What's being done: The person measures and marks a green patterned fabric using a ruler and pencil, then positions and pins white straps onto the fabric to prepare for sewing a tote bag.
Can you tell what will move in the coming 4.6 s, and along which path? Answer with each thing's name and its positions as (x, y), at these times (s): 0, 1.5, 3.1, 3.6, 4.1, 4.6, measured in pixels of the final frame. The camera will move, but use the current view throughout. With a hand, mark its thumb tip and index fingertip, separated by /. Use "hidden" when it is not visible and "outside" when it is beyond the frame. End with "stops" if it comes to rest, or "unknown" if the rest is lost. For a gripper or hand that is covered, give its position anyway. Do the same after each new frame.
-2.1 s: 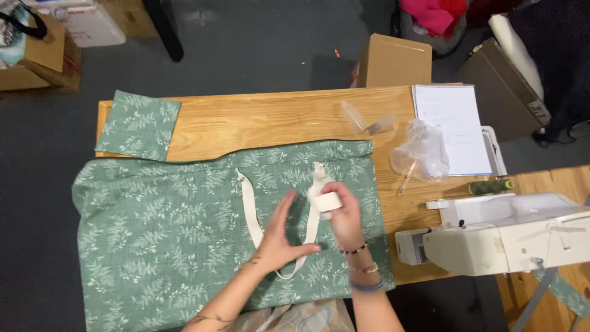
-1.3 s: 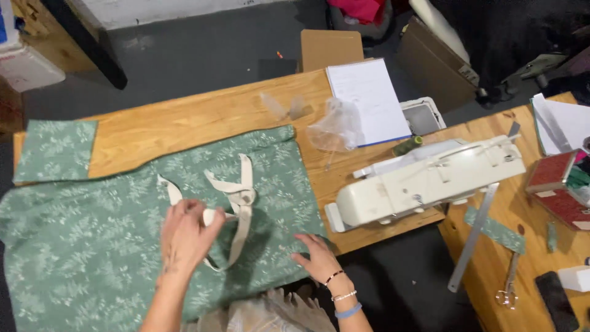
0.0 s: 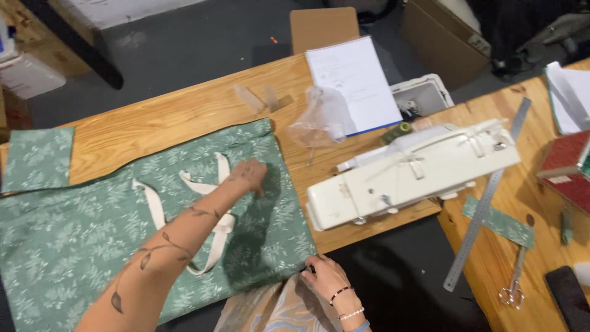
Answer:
large green leaf-print fabric with plain lining: (152, 235) (152, 235) (152, 235) (152, 235) (152, 235) (166, 231)
long steel ruler: (489, 196) (489, 196) (515, 182) (361, 170) (108, 149) (76, 218)
left hand: (262, 196)/(260, 184) outside (273, 281)/(274, 279) (140, 271)/(136, 263) (128, 280)/(100, 257) (126, 281)/(99, 255)
right hand: (305, 272)/(307, 266) outside (478, 228)/(469, 239) unknown

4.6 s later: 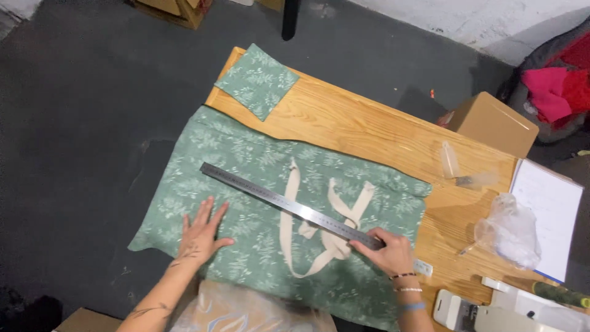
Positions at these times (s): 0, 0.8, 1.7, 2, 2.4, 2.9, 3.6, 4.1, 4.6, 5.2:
large green leaf-print fabric with plain lining: (281, 217) (296, 213) (296, 222) (293, 227) (299, 214) (292, 211) stops
white fabric strap: (299, 275) (299, 275) (299, 275) (299, 275) (299, 275) (299, 275) (299, 275) (299, 275) (299, 275) (360, 267)
white fabric strap: (334, 235) (334, 235) (334, 235) (334, 235) (334, 235) (334, 235) (334, 235) (334, 235) (334, 235) (365, 237)
long steel ruler: (313, 217) (377, 189) (358, 168) (358, 168) (358, 168) (365, 182) (375, 201) (433, 177) (422, 175) (422, 175)
left hand: (233, 240)/(227, 203) (274, 215)/(265, 190) (251, 157)/(250, 160) (244, 177)/(251, 166) (268, 139)/(267, 136) (270, 159)/(273, 147) (294, 167)/(287, 159) (296, 157)/(295, 137) (257, 193)/(249, 181) (360, 256)/(369, 249)
right hand: (354, 245)/(366, 239) (413, 202)/(414, 198) (420, 220)/(418, 217) (415, 223)/(415, 216) (421, 196)/(429, 193) (396, 222)/(407, 212) (384, 223)/(389, 217) (430, 214)/(439, 209) (372, 223)/(389, 206) (373, 236)/(370, 221)

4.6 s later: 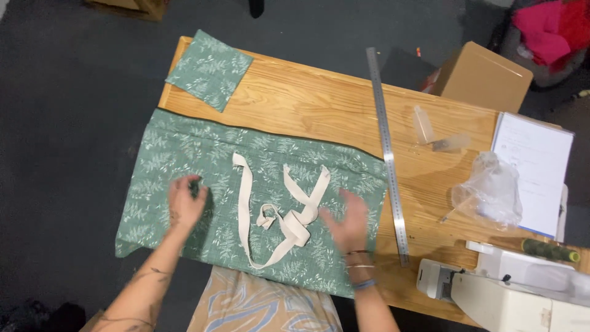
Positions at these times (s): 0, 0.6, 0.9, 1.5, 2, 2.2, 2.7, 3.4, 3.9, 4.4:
large green leaf-print fabric with plain lining: (251, 205) (251, 205) (251, 205) (251, 205) (247, 196) (252, 197) (248, 207) (186, 212) (202, 139) outside
white fabric strap: (256, 267) (315, 253) (412, 231) (434, 211) stops
white fabric strap: (292, 226) (323, 221) (421, 216) (435, 207) stops
left hand: (208, 189)/(200, 178) (309, 245)/(320, 237) (257, 231)/(259, 224) (152, 251)/(164, 249) (134, 242)/(142, 245) (135, 240)/(142, 243) (118, 258)/(119, 256) (12, 186)/(14, 177) outside unknown
right hand: (327, 208)/(343, 189) (329, 222)/(326, 206) (423, 220)/(425, 208) (348, 276)/(366, 277) (349, 298)/(361, 302) (346, 303)/(358, 305) (352, 314)/(354, 315) (267, 265)/(284, 250) outside/(365, 1) outside

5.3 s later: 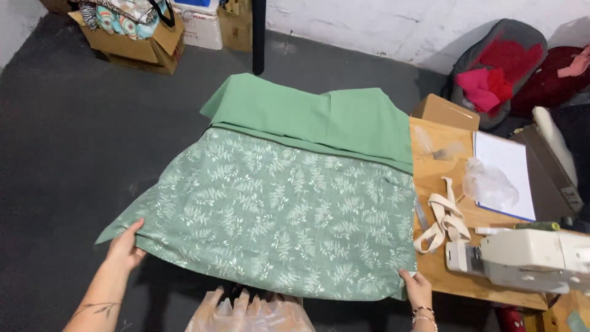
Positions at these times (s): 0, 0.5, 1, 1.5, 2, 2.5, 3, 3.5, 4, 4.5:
large green leaf-print fabric with plain lining: (290, 194) (292, 196) (310, 178) (337, 160) (337, 160) (337, 160) (337, 160) (337, 160) (337, 160) (328, 154)
long steel ruler: (418, 207) (418, 207) (418, 207) (418, 207) (411, 178) (413, 172) (450, 116) (344, 192) (340, 195) (340, 195)
left hand: (144, 219)/(141, 219) (143, 237)/(137, 245) (193, 210)/(182, 198) (263, 201)/(233, 182) (265, 201)/(233, 182) (257, 204)/(224, 185) (258, 204)/(225, 184) (279, 193)/(256, 178) (290, 149)/(288, 137) (288, 151)/(291, 143)
right hand: (401, 270)/(400, 273) (409, 259)/(414, 267) (405, 269)/(411, 268) (418, 244)/(414, 244) (417, 197)/(428, 193) (433, 191)/(430, 193) (458, 169)/(453, 175) (387, 188)/(398, 192) (374, 198)/(378, 187) (368, 202)/(374, 187)

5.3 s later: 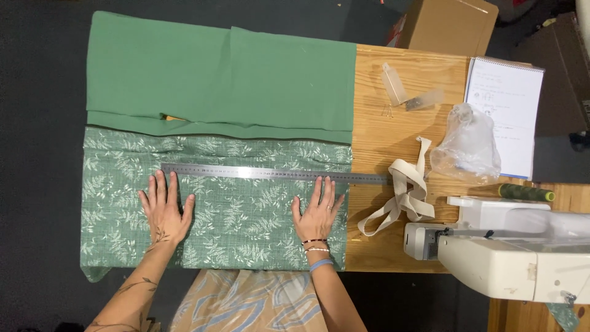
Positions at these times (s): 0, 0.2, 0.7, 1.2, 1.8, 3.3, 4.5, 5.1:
white fabric strap: (407, 189) (407, 189) (407, 189) (407, 189) (407, 189) (409, 180) (271, 220) (263, 233)
left hand: (192, 195)/(174, 173) (194, 195)/(176, 173) (197, 195)/(182, 171) (198, 195)/(182, 172) (197, 194)/(183, 172) (266, 222)/(269, 209) (181, 174)/(201, 172) (189, 216)/(197, 214)
right hand: (297, 196)/(319, 177) (298, 196)/(321, 178) (299, 195)/(326, 177) (300, 195)/(328, 177) (299, 195)/(328, 178) (407, 201)/(409, 186) (387, 239)/(385, 223) (347, 208)/(350, 196)

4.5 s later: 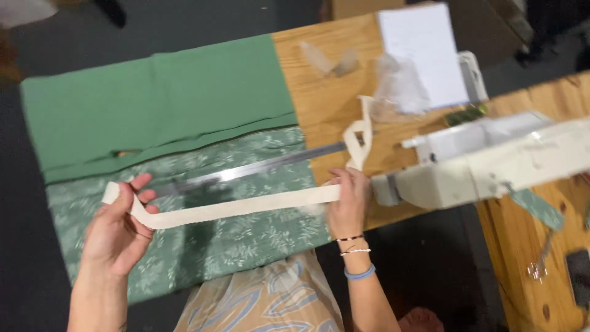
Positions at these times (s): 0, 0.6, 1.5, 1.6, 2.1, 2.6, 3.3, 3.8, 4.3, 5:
white fabric strap: (235, 207) (235, 228) (198, 259) (205, 256) (230, 246) (226, 255) (238, 252) stops
left hand: (126, 185)/(147, 179) (164, 232)/(174, 229) (261, 204)/(261, 203) (267, 208)/(265, 206) (280, 222)/(275, 207) (272, 217)/(271, 208) (265, 190)/(267, 188) (245, 180)/(243, 178) (268, 189)/(275, 194) (217, 179)/(221, 177)
right hand: (338, 186)/(331, 172) (304, 175)/(304, 164) (263, 199)/(256, 181) (262, 193)/(262, 180) (274, 171)/(276, 158) (284, 177)/(285, 161) (271, 195)/(281, 184) (276, 193)/(283, 190) (268, 197)/(280, 190) (273, 197)/(286, 193)

